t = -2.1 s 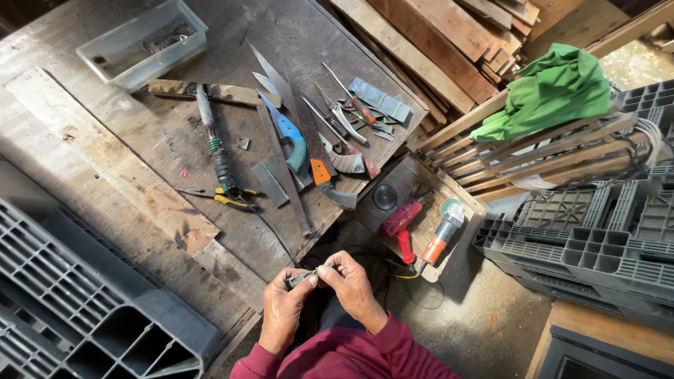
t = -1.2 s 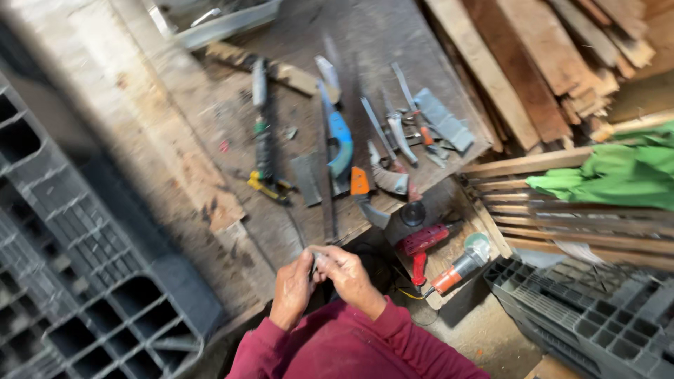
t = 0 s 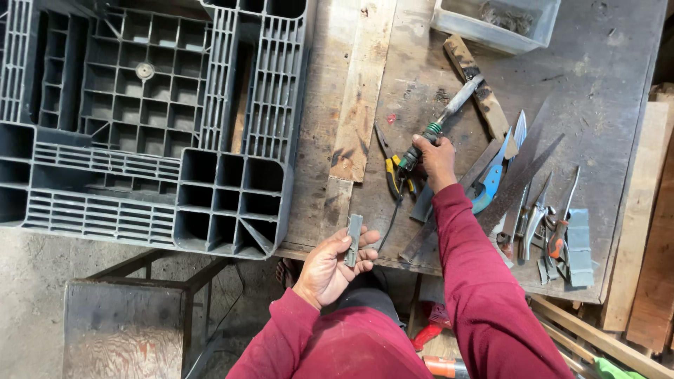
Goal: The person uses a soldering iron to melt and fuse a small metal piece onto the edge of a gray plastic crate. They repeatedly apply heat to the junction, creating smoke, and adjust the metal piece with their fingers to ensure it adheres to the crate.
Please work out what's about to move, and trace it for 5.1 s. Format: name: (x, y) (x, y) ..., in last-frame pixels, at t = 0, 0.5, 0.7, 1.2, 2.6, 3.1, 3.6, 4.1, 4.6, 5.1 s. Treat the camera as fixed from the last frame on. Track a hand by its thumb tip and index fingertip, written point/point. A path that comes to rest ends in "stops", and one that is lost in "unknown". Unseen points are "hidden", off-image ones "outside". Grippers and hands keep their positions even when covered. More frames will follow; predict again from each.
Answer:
small gray flat strip: (353, 238) (234, 302) (180, 340) outside outside outside outside outside outside outside
green-handled soldering iron: (435, 127) (348, 181) (251, 261) (114, 330) outside outside outside outside outside outside
left hand: (348, 236)/(363, 228) (230, 312)/(242, 303) (181, 350)/(191, 346) outside outside outside outside outside outside outside
right hand: (415, 135)/(422, 138) (346, 201)/(345, 190) (270, 288)/(265, 273) (151, 350)/(148, 327) outside outside outside outside outside outside

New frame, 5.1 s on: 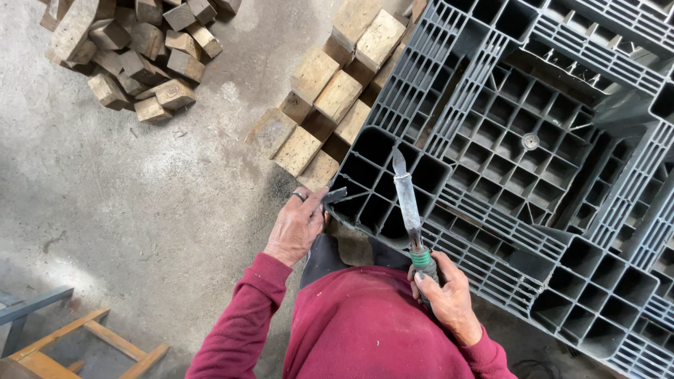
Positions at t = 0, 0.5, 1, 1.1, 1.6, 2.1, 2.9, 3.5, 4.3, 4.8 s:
small gray flat strip: (334, 197) (431, 215) (541, 284) (561, 308) outside outside outside outside outside outside
green-handled soldering iron: (415, 237) (493, 260) outside outside outside outside outside stops
blue-handled small saw: hidden hidden outside outside outside outside outside (662, 294) outside (587, 375)
left hand: (320, 209)/(325, 187) (424, 229)/(426, 212) (536, 293)/(535, 275) (557, 319)/(554, 302) outside outside outside outside outside outside
right hand: (418, 276)/(415, 262) (441, 292)/(446, 271) (542, 374)/(563, 364) outside outside outside outside outside outside outside

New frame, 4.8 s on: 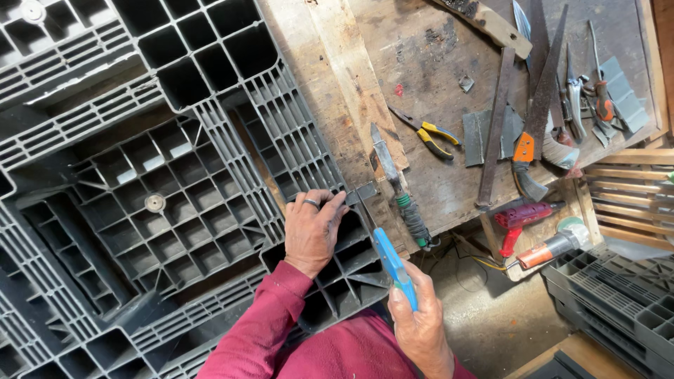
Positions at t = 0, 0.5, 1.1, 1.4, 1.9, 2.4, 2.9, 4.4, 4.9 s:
small gray flat strip: (360, 194) (356, 182) (359, 176) (358, 180) (356, 180) (360, 182) (363, 182) hidden outside
blue-handled small saw: (389, 255) (386, 265) (373, 226) (377, 234) (391, 258) (375, 234) (386, 244) hidden hidden
left hand: (344, 212)/(343, 193) (337, 202)/(342, 180) (337, 201)/(343, 176) (335, 206)/(342, 184) (334, 204)/(342, 186) (337, 208)/(343, 188) (336, 208)/(346, 189) (368, 224)/(355, 205) outside
right hand: (396, 291)/(401, 264) (387, 290)/(395, 258) (370, 235)/(375, 209) (371, 235)/(378, 205) (386, 267)/(387, 232) (373, 251)/(376, 216) (390, 254)/(391, 214) unknown

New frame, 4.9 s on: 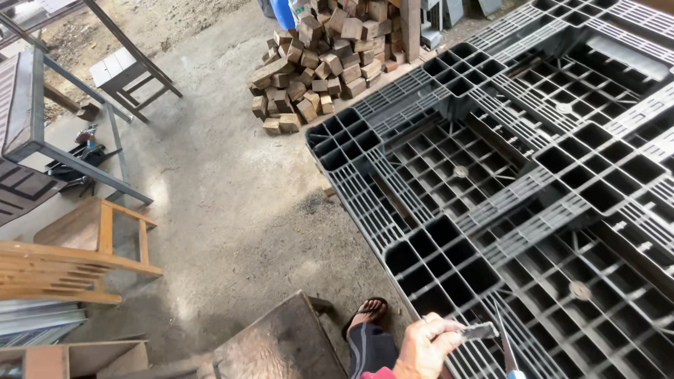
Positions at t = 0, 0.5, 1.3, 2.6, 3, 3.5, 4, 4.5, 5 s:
small gray flat strip: (477, 332) (339, 147) (299, 104) (300, 109) (301, 110) (342, 103) (467, 289) (559, 363) (564, 359)
blue-handled small saw: hidden (420, 207) (356, 172) (356, 170) (356, 169) (365, 144) (447, 347) outside outside
left hand: (458, 337)/(461, 329) (327, 156)/(330, 153) (288, 105)/(294, 102) (290, 110)/(294, 106) (291, 111)/(295, 108) (330, 109)/(332, 103) (454, 277)/(463, 275) (539, 347)/(557, 341) (535, 348)/(556, 341)

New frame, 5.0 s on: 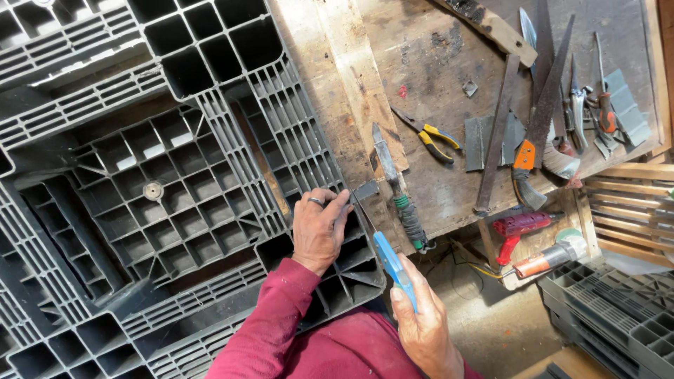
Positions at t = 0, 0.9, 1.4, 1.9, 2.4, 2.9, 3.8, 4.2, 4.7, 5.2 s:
small gray flat strip: (362, 192) (360, 194) (359, 194) (357, 194) (357, 189) (361, 185) (358, 199) (361, 194) (356, 194) (349, 187)
blue-handled small saw: (388, 255) (369, 239) (378, 243) (366, 232) (368, 219) (370, 212) (367, 238) (370, 225) (365, 223) (368, 239)
left hand: (349, 209)/(348, 192) (341, 216)/(347, 195) (339, 215)/(347, 197) (336, 214)/(344, 196) (333, 213)/(343, 195) (335, 214)/(345, 195) (334, 217)/(344, 199) (335, 215)/(345, 197) (333, 213)/(341, 195) (326, 210)/(334, 193)
right hand: (396, 290)/(401, 257) (370, 262)/(378, 232) (381, 271)/(387, 230) (369, 260)/(376, 228) (371, 239)/(372, 211) (381, 241)/(380, 215) (372, 267)/(376, 235) (379, 241)/(376, 215) (374, 237)/(371, 211) (371, 252)/(369, 224)

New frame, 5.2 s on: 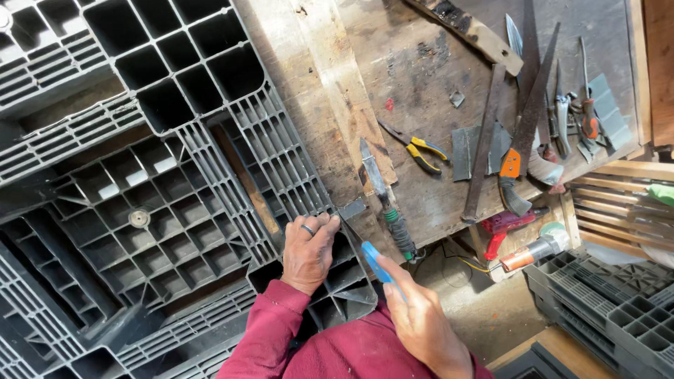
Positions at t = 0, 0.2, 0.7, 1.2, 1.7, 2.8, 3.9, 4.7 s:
green-handled soldering iron: (386, 205) (386, 205) (386, 205) (386, 205) (423, 218) (248, 311) (64, 367) outside
blue-handled small saw: (374, 260) (353, 240) (427, 190) (430, 174) (430, 174) hidden hidden hidden
small gray cut piece: hidden hidden (362, 192) (377, 184) (391, 177) hidden outside outside
left hand: (330, 235)/(338, 218) (332, 237)/(338, 223) (398, 249)/(397, 240) (360, 173)/(355, 173) (388, 188)/(381, 171) outside outside outside
right hand: (381, 278)/(376, 250) (376, 268)/(370, 241) (425, 217)/(435, 196) (415, 220)/(433, 209) (422, 252)/(424, 241) (272, 360)/(272, 339) outside outside

